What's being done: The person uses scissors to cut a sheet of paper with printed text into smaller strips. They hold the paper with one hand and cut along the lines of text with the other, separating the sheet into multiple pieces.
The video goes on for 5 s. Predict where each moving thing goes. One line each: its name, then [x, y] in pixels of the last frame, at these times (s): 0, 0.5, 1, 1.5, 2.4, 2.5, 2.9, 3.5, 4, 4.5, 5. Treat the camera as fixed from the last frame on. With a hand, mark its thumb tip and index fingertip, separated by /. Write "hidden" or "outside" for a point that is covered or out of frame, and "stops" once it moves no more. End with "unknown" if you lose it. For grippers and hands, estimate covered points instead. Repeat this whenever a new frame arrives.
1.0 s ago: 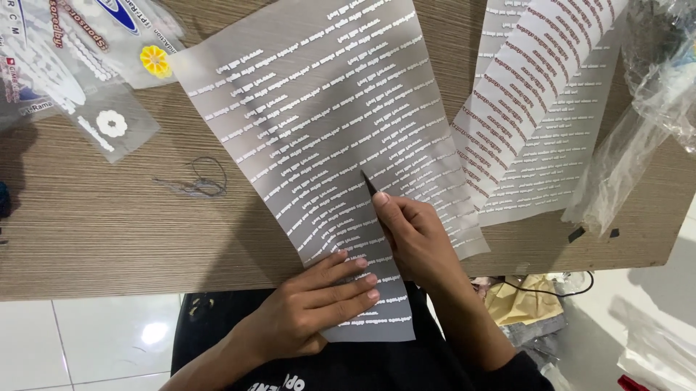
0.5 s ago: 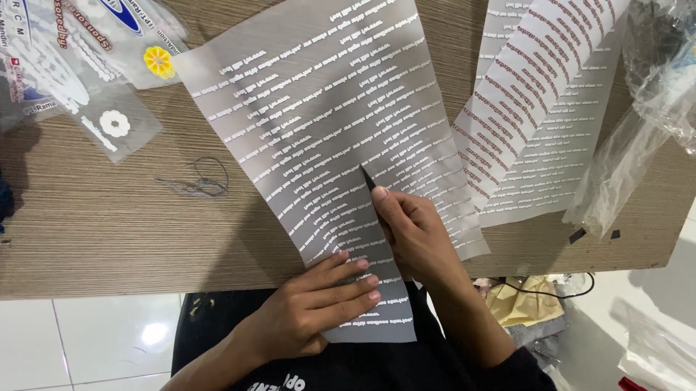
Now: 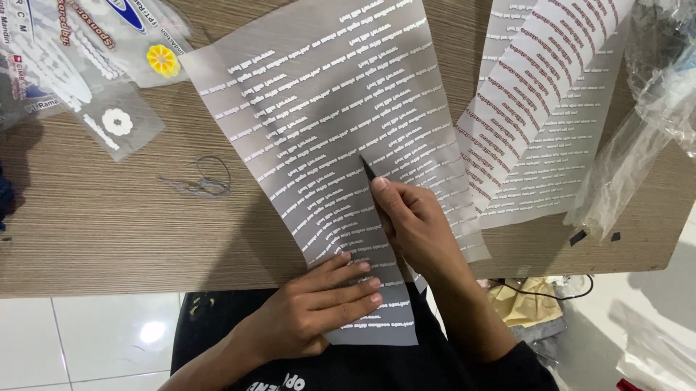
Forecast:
black scissors: [371, 176] [369, 171] [366, 160] [361, 154] [362, 146] [362, 144] [361, 138] [361, 130] [363, 124] [363, 117] [365, 109]
right hand: [376, 180]/[389, 226] [374, 175]/[389, 218] [369, 164]/[384, 210] [366, 155]/[379, 205] [369, 147]/[372, 193] [369, 146]/[373, 192] [366, 141]/[378, 189] [367, 134]/[368, 181] [370, 129]/[367, 173] [370, 121]/[375, 170] [374, 112]/[364, 152]

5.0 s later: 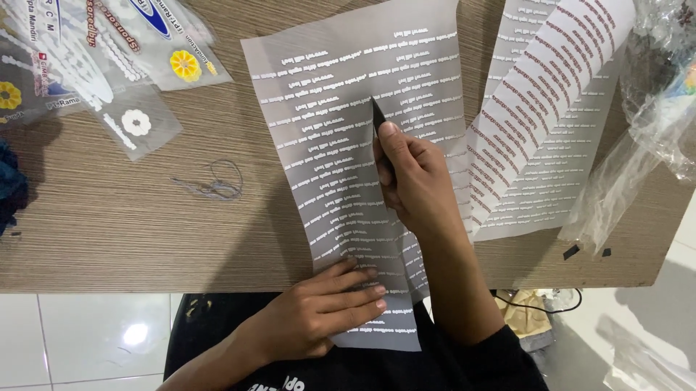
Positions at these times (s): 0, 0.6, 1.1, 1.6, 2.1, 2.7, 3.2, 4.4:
black scissors: [380, 121] [379, 111] [379, 105] [382, 99] [380, 91] [381, 82] [382, 77] [406, 11]
translucent grey sheet with white text: [360, 162] [361, 160] [362, 162] [363, 162] [365, 163] [367, 162] [368, 162] [376, 186]
right hand: [388, 124]/[375, 162] [387, 115]/[376, 154] [386, 109]/[386, 157] [390, 103]/[378, 148] [387, 94]/[384, 151] [387, 86]/[388, 144] [388, 80]/[386, 141] [415, 14]/[392, 72]

